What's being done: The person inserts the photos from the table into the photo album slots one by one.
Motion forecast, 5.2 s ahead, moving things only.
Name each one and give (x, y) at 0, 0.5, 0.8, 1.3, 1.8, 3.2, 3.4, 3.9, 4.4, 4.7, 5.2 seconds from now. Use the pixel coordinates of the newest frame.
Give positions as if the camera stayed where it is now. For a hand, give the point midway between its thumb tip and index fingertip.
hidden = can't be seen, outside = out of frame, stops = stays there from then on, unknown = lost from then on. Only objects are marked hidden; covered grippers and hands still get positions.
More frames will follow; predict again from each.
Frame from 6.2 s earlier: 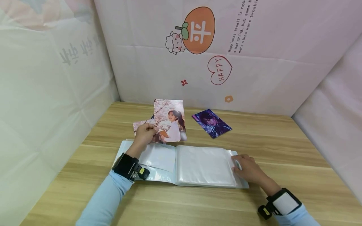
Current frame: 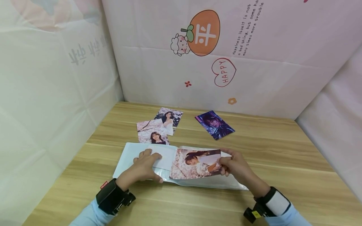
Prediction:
photo of ponytailed girl with book: (196, 164) (195, 163) (196, 163) (191, 164) (184, 164) (169, 164) (164, 164) (158, 164) (152, 162) (149, 162) (148, 162)
right hand: (222, 155) (221, 156) (221, 157) (216, 157) (209, 157) (191, 160) (189, 160) (184, 160) (178, 162) stops

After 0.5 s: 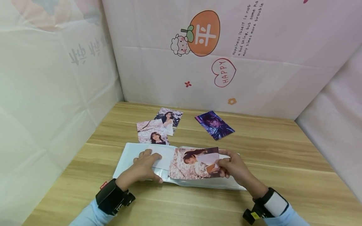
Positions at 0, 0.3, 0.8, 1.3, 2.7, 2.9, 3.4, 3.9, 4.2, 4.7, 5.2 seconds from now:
photo of ponytailed girl with book: (195, 163) (196, 163) (191, 164) (184, 164) (169, 164) (165, 164) (158, 164) (152, 162) (149, 162) (149, 162) (150, 158)
right hand: (221, 157) (221, 157) (216, 158) (209, 158) (191, 161) (189, 161) (184, 160) (178, 163) (176, 163) (176, 164) (193, 160)

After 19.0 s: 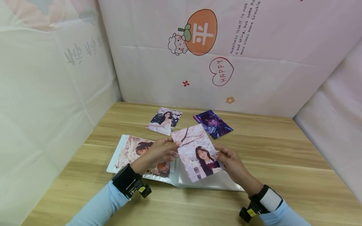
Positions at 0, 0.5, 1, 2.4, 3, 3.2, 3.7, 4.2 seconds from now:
photo of girl in dark school uniform: (197, 152) (196, 161) (191, 158) (160, 150) (157, 148) (158, 148) (159, 154) (160, 154)
left hand: (181, 144) (177, 148) (172, 147) (143, 144) (140, 143) (143, 145) (140, 151) (141, 153)
right hand: (217, 152) (214, 155) (223, 153) (224, 165) stops

